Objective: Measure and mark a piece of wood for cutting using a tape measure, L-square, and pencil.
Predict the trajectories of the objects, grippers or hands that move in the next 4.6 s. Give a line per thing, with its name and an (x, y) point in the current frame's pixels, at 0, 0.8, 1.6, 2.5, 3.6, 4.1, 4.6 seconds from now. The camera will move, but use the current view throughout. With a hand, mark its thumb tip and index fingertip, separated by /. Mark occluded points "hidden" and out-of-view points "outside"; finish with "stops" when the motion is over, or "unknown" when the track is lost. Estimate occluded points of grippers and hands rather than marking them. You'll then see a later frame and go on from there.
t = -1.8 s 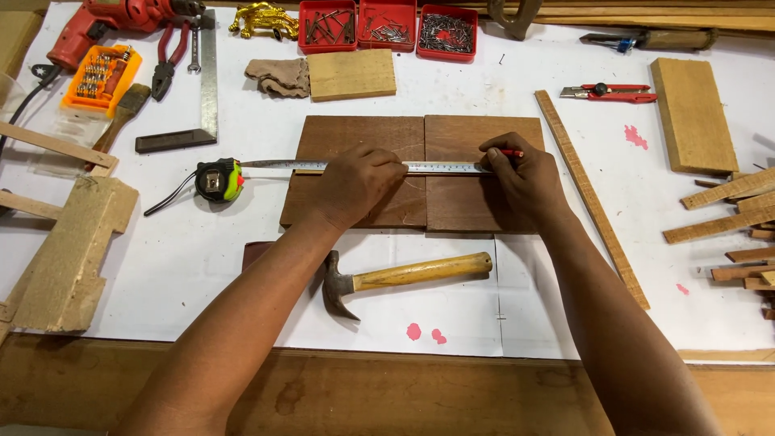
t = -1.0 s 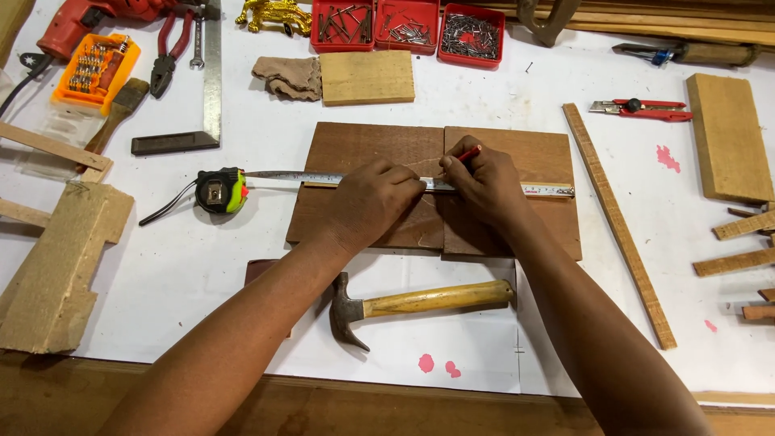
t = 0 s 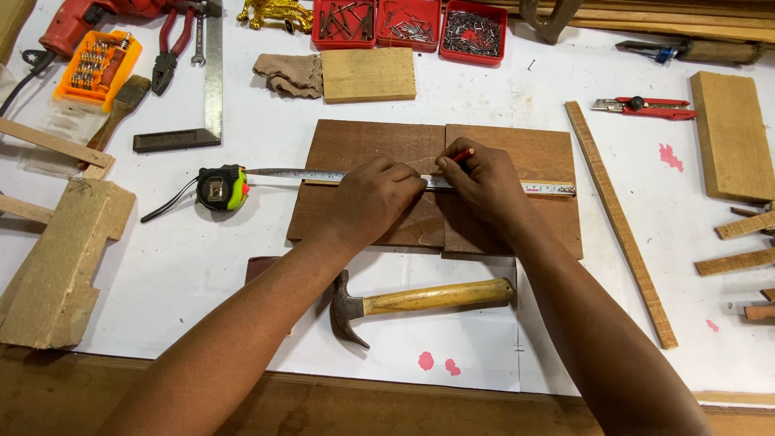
red pencil: (459, 159) (463, 174) (405, 148) (397, 149) (537, 203) hidden hidden
left hand: (413, 192)/(418, 183) (349, 188)/(356, 179) (353, 185)/(360, 177) (356, 183)/(364, 174) (441, 214)/(444, 197) (527, 217)/(541, 192) (466, 213)/(464, 194)
right hand: (441, 160)/(444, 165) (448, 171)/(452, 165) (391, 150)/(397, 152) (385, 150)/(392, 160) (507, 189)/(505, 183) (531, 215)/(542, 208) (480, 212)/(488, 193)

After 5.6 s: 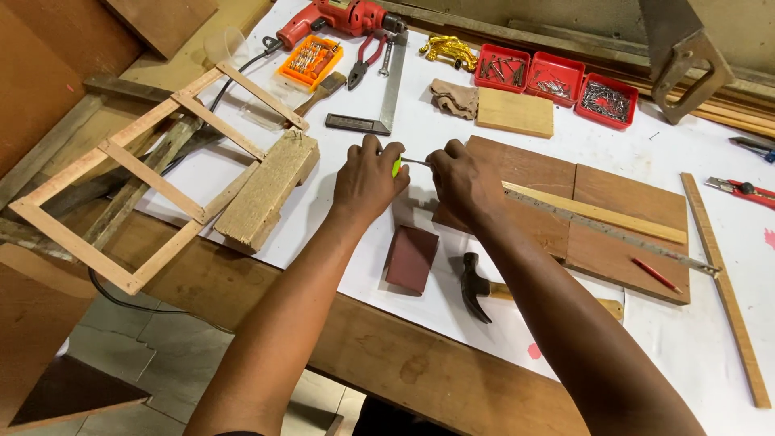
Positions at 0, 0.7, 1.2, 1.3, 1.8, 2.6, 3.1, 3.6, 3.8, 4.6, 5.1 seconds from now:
green and black tape measure: (385, 163) (423, 177) (407, 178) (393, 180) (367, 182) (360, 181) stops
steel L-square with black handle: (392, 91) (392, 91) (392, 91) (392, 91) (392, 91) (392, 91) (392, 91) (396, 101) (395, 95) (550, 135) (605, 188)
thin pale wooden strip: (569, 207) (569, 207) (569, 207) (569, 207) (569, 207) (565, 204) (591, 214) (578, 209) (578, 209) (578, 209) (563, 207)
left hand: (407, 173)/(398, 151) (431, 190)/(423, 153) (418, 196)/(408, 155) (401, 201)/(393, 158) (373, 197)/(374, 158) (597, 234)/(606, 210) (567, 219)/(577, 192) (369, 139)/(377, 125) (360, 131)/(367, 129) (517, 209)/(524, 190) (581, 248)/(591, 224)
right hand: (435, 165)/(433, 163) (455, 180)/(458, 180) (421, 186)/(420, 168) (406, 187)/(407, 171) (383, 194)/(386, 178) (621, 235)/(627, 223) (589, 216)/(591, 200) (395, 159)/(392, 140) (388, 157)/(384, 136) (539, 210)/(546, 186) (619, 233)/(620, 224)

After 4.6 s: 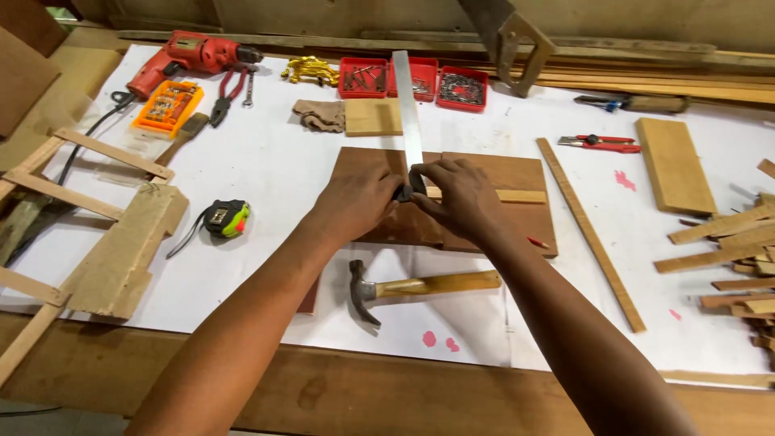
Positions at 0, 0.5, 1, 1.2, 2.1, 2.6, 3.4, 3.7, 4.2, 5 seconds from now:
red pencil: (536, 242) (536, 242) (536, 242) (536, 242) (536, 242) (524, 228) (536, 179) (530, 176) (528, 177) (534, 181)
steel L-square with black handle: (409, 127) (478, 161) (479, 160) (478, 158) (480, 158) stops
left hand: (395, 203)/(398, 184) (468, 222)/(472, 197) (471, 223)/(480, 199) (472, 219)/(478, 199) (475, 222)/(480, 201) (493, 238)/(493, 212) (484, 221)/(485, 196) (484, 216)/(483, 199) (484, 215)/(483, 199) (482, 217)/(482, 190)
right hand: (415, 198)/(417, 174) (502, 199)/(502, 190) (497, 202)/(497, 194) (497, 202)/(496, 192) (498, 202)/(499, 191) (515, 242)/(524, 231) (513, 180)/(521, 178) (506, 179)/(505, 182) (507, 178)/(507, 183) (507, 187)/(508, 182)

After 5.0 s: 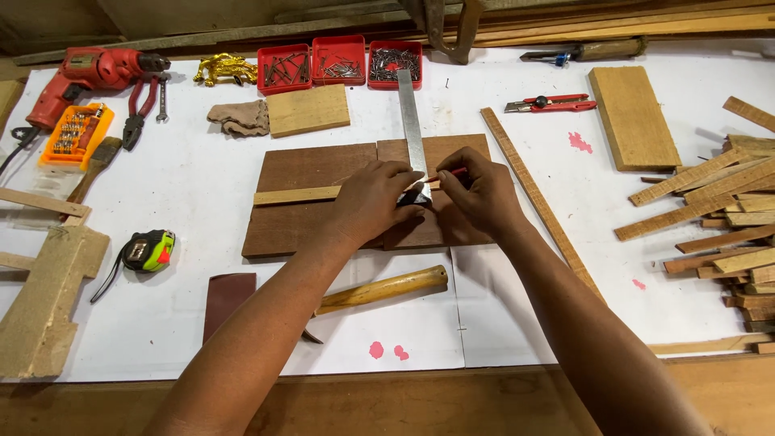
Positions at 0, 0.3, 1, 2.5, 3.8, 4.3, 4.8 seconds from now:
red pencil: (448, 174) (395, 194) (297, 227) stops
steel L-square with black handle: (414, 143) (414, 145) (414, 145) (355, 144) (393, 151) stops
thin pale wooden strip: (373, 190) (373, 190) (373, 190) (386, 190) (413, 190) stops
left hand: (420, 210)/(417, 181) (387, 197)/(380, 186) (325, 226)/(319, 217) (338, 203)/(336, 184) (400, 214)/(404, 196) stops
right hand: (441, 176)/(444, 169) (395, 197)/(395, 185) (340, 227)/(337, 218) (397, 186)/(401, 166) (422, 192)/(423, 188) stops

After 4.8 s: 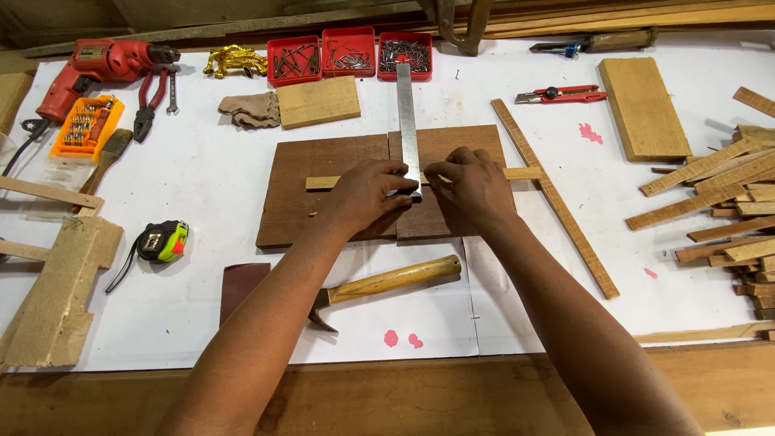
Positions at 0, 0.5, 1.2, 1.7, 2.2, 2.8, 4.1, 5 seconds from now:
red pencil: (315, 214) (315, 214) (324, 229) (372, 171) (451, 146) (439, 146) (422, 160) (427, 158)
left hand: (410, 202)/(416, 186) (410, 203)/(417, 186) (342, 214)/(342, 204) (385, 169)/(380, 162) (412, 203)/(409, 179) stops
right hand: (431, 181)/(432, 173) (431, 182)/(432, 174) (362, 215)/(363, 203) (393, 159)/(394, 156) (447, 133)/(450, 148) (440, 138)/(441, 151) (429, 150)/(431, 164) (433, 148)/(432, 159)

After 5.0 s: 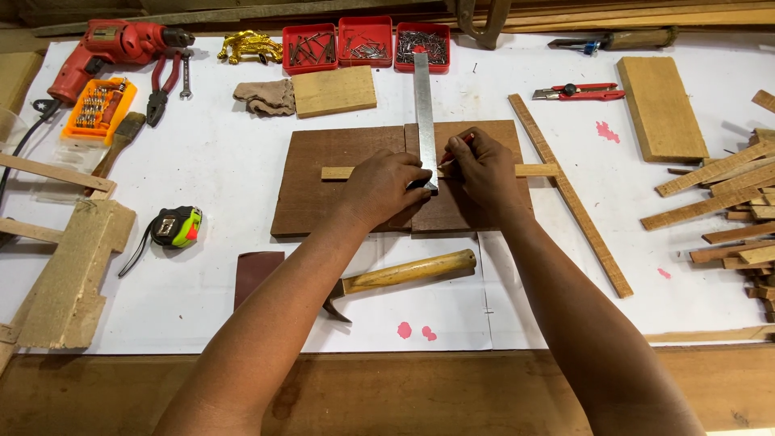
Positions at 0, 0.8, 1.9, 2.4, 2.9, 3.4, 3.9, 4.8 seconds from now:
red pencil: (455, 150) (457, 152) (468, 144) (298, 221) (303, 229) (308, 237) (308, 237) hidden
steel L-square with black handle: (426, 131) (427, 130) (431, 132) (415, 143) (415, 143) (437, 126) (375, 121) (408, 134)
thin pale wooden strip: (441, 172) (441, 172) (441, 172) (441, 172) (441, 172) (441, 172) (441, 172) (476, 163)
left hand: (429, 195)/(427, 177) (429, 196)/(427, 176) (432, 198)/(431, 177) (338, 210)/(337, 179) (323, 206)/(329, 178) (401, 192)/(403, 173) (352, 189)/(349, 167) (379, 196)/(379, 172)
right hand: (451, 142)/(449, 153) (453, 140)/(449, 153) (471, 125)/(463, 138) (348, 214)/(353, 193) (334, 210)/(335, 183) (425, 187)/(425, 177) (386, 181)/(393, 151) (428, 186)/(439, 162)

